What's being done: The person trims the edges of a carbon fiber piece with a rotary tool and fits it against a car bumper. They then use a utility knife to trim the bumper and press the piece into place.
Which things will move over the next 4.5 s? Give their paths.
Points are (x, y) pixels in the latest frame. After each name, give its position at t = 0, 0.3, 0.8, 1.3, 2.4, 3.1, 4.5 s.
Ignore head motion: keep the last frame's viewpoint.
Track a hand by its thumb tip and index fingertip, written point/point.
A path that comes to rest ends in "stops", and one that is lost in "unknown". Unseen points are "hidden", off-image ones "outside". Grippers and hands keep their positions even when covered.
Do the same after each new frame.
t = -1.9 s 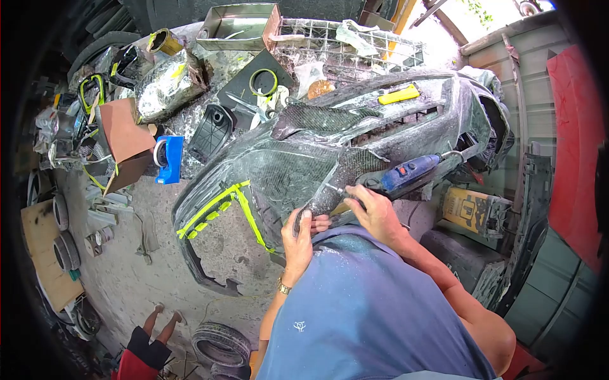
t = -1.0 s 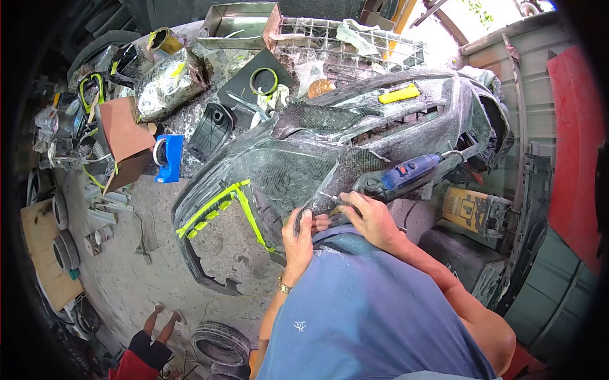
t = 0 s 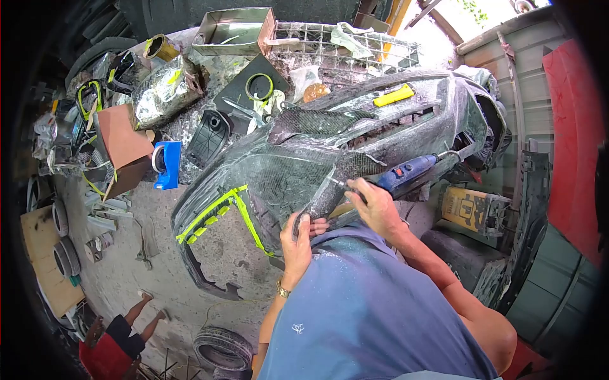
right hand: (349, 196)/(352, 186) (350, 198)/(353, 187) (355, 188)/(358, 179) stops

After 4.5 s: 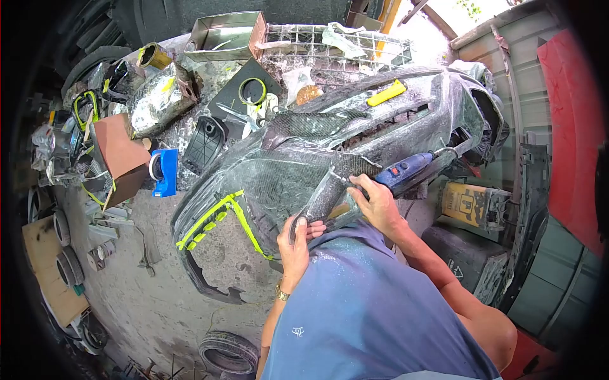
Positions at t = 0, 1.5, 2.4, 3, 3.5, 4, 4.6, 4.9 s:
curved carbon fiber piece: (332, 186) (331, 186) (328, 184) (324, 186) (323, 185) stops
black rotary tool handpiece: (362, 190) (354, 203) (357, 211) (360, 201) (352, 205) (346, 210) stops
left hand: (302, 218)/(309, 214) (303, 220)/(309, 212) (304, 224)/(304, 212) (303, 235)/(298, 215) stops
right hand: (351, 191)/(353, 181) (343, 205)/(345, 194) (345, 219)/(345, 206) (353, 210)/(352, 189) (343, 215)/(341, 191) (339, 221)/(333, 197) (337, 218)/(332, 196) (337, 216)/(331, 195)

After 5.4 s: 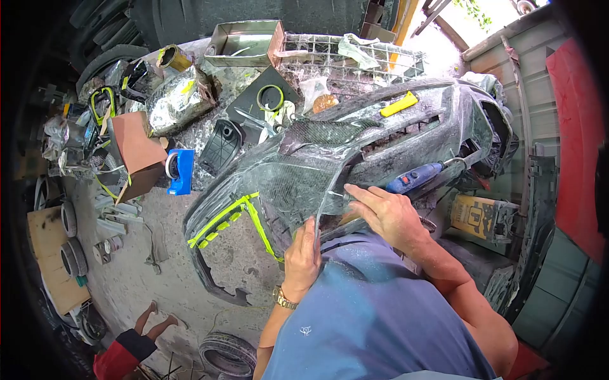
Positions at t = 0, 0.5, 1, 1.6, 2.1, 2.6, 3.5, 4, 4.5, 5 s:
black rotary tool handpiece: (363, 200) (372, 183) (355, 218) (356, 194) (348, 214) (349, 215) (352, 213) (347, 223) (348, 221) (354, 207)
left hand: (314, 235)/(311, 216) (314, 236)/(311, 216) (312, 234)/(307, 218) (304, 227)/(312, 224) stops
right hand: (356, 209)/(351, 187) (364, 189)/(363, 168) (347, 230)/(343, 209) (345, 195)/(348, 185) (336, 219)/(338, 209) (337, 218)/(339, 208) (340, 215)/(342, 203) (337, 227)/(338, 214) (336, 224)/(337, 212) (342, 212)/(345, 201)

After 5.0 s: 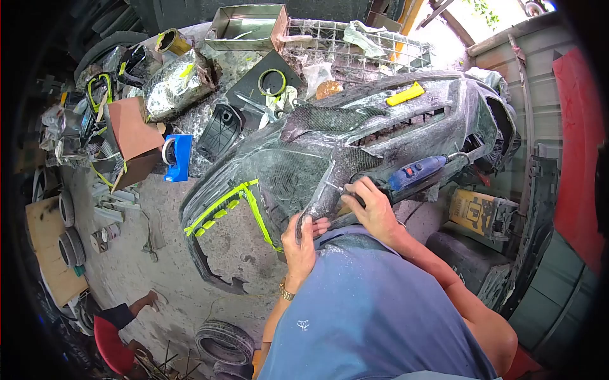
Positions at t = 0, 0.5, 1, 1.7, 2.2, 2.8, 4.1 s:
curved carbon fiber piece: (334, 180) (335, 181) (336, 178) (325, 171) (331, 175) (337, 180) (345, 190)
black rotary tool handpiece: (357, 198) (354, 207) (358, 196) (421, 164) (389, 146) (395, 142) (393, 150)
left hand: (307, 217)/(314, 212) (306, 217)/(313, 213) (308, 217)/(313, 212) (296, 219)/(300, 207) (305, 223)/(304, 205) (323, 226)/(314, 204) (272, 218)/(298, 212)
right hand: (345, 202)/(348, 191) (342, 210)/(344, 198) (346, 195)/(349, 188) (406, 159)/(409, 152) (366, 146)/(368, 143) (372, 145)/(375, 133) (364, 151)/(374, 155)

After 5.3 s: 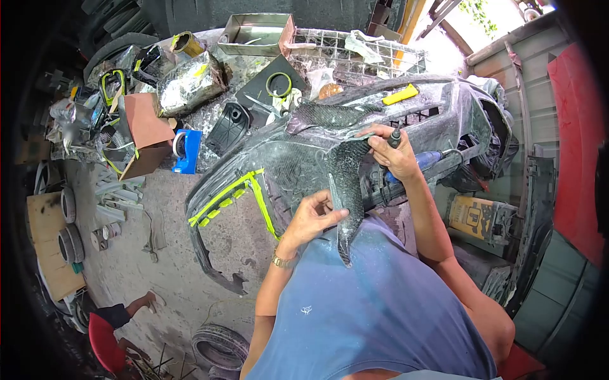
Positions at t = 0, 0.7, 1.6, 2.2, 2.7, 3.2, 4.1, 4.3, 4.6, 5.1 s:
curved carbon fiber piece: (346, 190) (332, 180) (319, 180) (319, 184) (319, 185) (319, 187) (321, 187) (320, 188) (319, 188) (314, 187)
black rotary tool handpiece: (394, 140) (379, 132) (354, 175) (353, 178) (353, 189) (353, 192) (353, 181) (352, 182) (349, 209) (351, 212)
left hand: (347, 212)/(341, 209) (321, 164)/(350, 161) (310, 161)/(319, 161) (311, 162)/(321, 162) (311, 163)/(322, 163) (310, 166)/(320, 165) (312, 168)/(322, 167) (311, 168)/(321, 167) (312, 166)/(320, 168) (305, 165)/(318, 164)
right hand: (369, 139)/(357, 136) (360, 134)/(351, 128) (342, 180)/(338, 164) (339, 182)/(336, 169) (340, 195)/(337, 181) (340, 199)/(338, 184) (340, 187)/(339, 174) (340, 188)/(338, 174) (339, 219)/(337, 206) (346, 219)/(339, 209)

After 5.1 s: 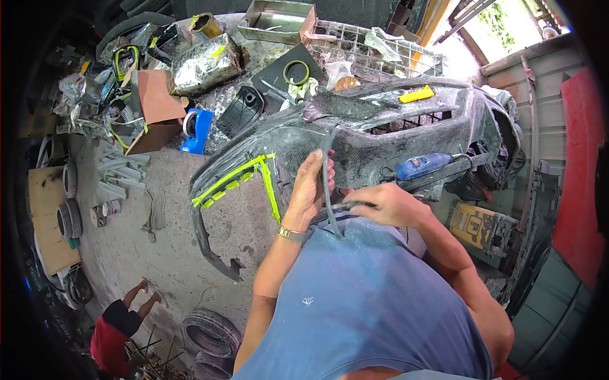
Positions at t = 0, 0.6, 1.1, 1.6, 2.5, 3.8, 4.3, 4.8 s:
curved carbon fiber piece: (326, 176) (291, 154) (308, 166) (330, 205) (347, 203) (335, 158) (371, 188) (368, 190)
black rotary tool handpiece: (362, 203) (374, 193) (383, 198) (428, 171) (435, 197) (398, 180) (419, 174) (417, 177)
left hand: (319, 152)/(332, 153) (256, 141)/(314, 127) (276, 149)/(326, 141) (321, 182)/(333, 175) (336, 193)/(349, 189) (329, 154)/(335, 143) (369, 184)/(371, 171) (365, 184)/(369, 175)
right hand: (355, 210)/(349, 200) (358, 198)/(360, 193) (366, 200)/(364, 197) (417, 174)/(414, 165) (424, 200)/(421, 198) (380, 185)/(375, 181) (403, 178)/(398, 176) (400, 179)/(395, 176)

